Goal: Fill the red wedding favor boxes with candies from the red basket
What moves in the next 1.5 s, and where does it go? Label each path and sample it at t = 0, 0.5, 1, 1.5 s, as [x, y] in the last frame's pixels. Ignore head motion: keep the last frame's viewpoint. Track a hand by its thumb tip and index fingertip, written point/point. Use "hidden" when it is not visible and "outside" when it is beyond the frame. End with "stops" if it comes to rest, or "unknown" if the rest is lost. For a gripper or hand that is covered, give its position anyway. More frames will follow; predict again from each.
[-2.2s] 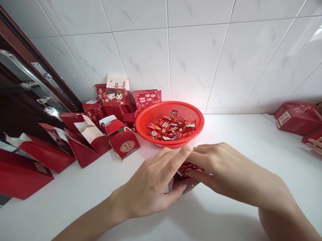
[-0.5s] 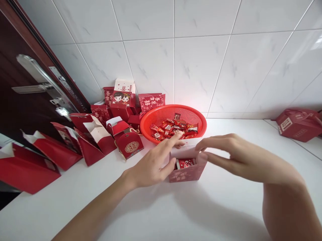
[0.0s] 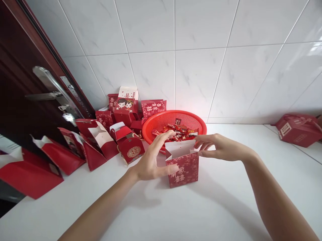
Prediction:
red floral favor box with Chinese characters: [183, 166] [180, 165] [184, 170] [186, 172]
left hand: [177, 167]/[174, 130] [172, 153]/[177, 145] [173, 152]/[176, 148] [176, 156]/[180, 152]
right hand: [197, 154]/[194, 151] [191, 152]/[184, 149] [191, 149]/[184, 146] [189, 151]/[191, 154]

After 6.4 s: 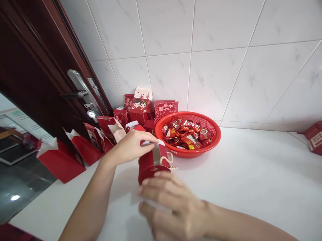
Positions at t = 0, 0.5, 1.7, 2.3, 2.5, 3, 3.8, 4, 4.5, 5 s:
red favor box with rope handles: [153, 164] [177, 187] [199, 197] [199, 187] [198, 183] stops
left hand: [156, 144]/[160, 145] [178, 165]/[182, 162] [193, 215]/[189, 164] [190, 191]/[188, 160] [188, 184]/[188, 158] [191, 178]/[186, 161] [186, 138]/[185, 136] [190, 142]/[186, 141] [181, 146]/[189, 137] [186, 130]/[189, 126]
right hand: [148, 223]/[139, 211] [188, 171]/[188, 179] [210, 201]/[203, 174] [217, 183]/[206, 164] [216, 183]/[207, 165] [225, 168]/[212, 144] [194, 144]/[194, 137] [193, 145]/[194, 137] [204, 121]/[205, 118] [194, 124]/[193, 124]

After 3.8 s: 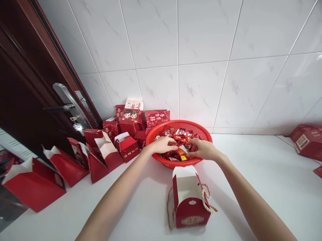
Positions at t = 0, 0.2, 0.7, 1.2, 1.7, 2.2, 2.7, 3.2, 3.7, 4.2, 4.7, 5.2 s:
handful of red wrapped candies: hidden hidden hidden hidden [188, 133] [191, 130] [192, 129] [192, 130] [191, 130] [188, 128] [182, 132] [181, 134]
left hand: [178, 149]/[178, 147] [183, 153]/[179, 152] [174, 158]/[182, 147] [178, 141]/[181, 136] [178, 149]/[181, 147] [177, 155]/[182, 146] [171, 143]/[176, 141] [172, 154]/[181, 156] [174, 152]/[179, 152] [176, 136]/[180, 136] [174, 135]/[177, 131] [178, 136]/[177, 133]
right hand: [187, 155]/[187, 148] [186, 156]/[187, 147] [196, 131]/[197, 127] [186, 134]/[184, 134] [185, 132]/[189, 133] [189, 130]/[193, 130] [190, 129]/[194, 129] [190, 130]/[193, 130] [191, 134]/[193, 130] [188, 130]/[188, 130] [181, 135]/[184, 134] [178, 136]/[178, 136]

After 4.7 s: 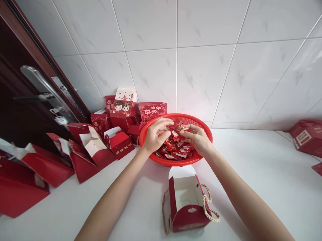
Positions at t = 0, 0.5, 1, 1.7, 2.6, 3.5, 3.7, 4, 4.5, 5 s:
handful of red wrapped candies: [180, 128] [178, 130] [185, 130] [187, 128] [188, 127] stops
left hand: [171, 131]/[175, 126] [176, 132]/[174, 128] [164, 155]/[172, 148] [172, 138]/[176, 137] [166, 137]/[175, 136] [168, 146]/[175, 146] [167, 147]/[175, 146] [169, 148]/[176, 144] [164, 138]/[172, 133] [156, 127]/[161, 122]
right hand: [179, 132]/[182, 130] [176, 133]/[176, 132] [182, 127]/[183, 128] [184, 125]/[184, 127] [189, 128]/[191, 128] stops

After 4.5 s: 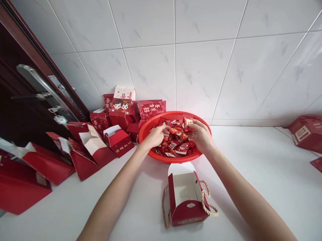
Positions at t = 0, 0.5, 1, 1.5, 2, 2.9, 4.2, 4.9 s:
handful of red wrapped candies: [188, 123] [189, 124] [188, 124] [189, 123] [192, 122] [192, 119] [201, 117] [195, 119]
left hand: [163, 136]/[171, 131] [155, 125]/[160, 120] [160, 138]/[166, 141] [157, 143]/[163, 144] [172, 129]/[173, 128] [179, 135]/[181, 135] [183, 132]/[184, 123] [183, 131]/[183, 113]
right hand: [187, 124]/[189, 124] [187, 124]/[189, 123] [187, 124]/[188, 123] [188, 123]/[189, 123] [189, 122]/[191, 122] [190, 121]/[192, 120] [199, 118]/[200, 116] [192, 121]/[191, 117]

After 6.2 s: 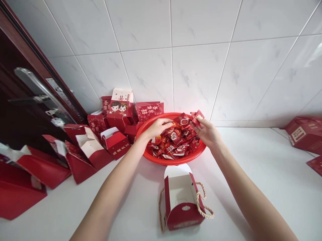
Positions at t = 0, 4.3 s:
red favor box with rope handles: [183, 200] [185, 218]
handful of red wrapped candies: [197, 118] [181, 213]
left hand: [175, 125]/[175, 126] [172, 202]/[176, 203]
right hand: [196, 117]/[199, 118] [198, 204]/[188, 198]

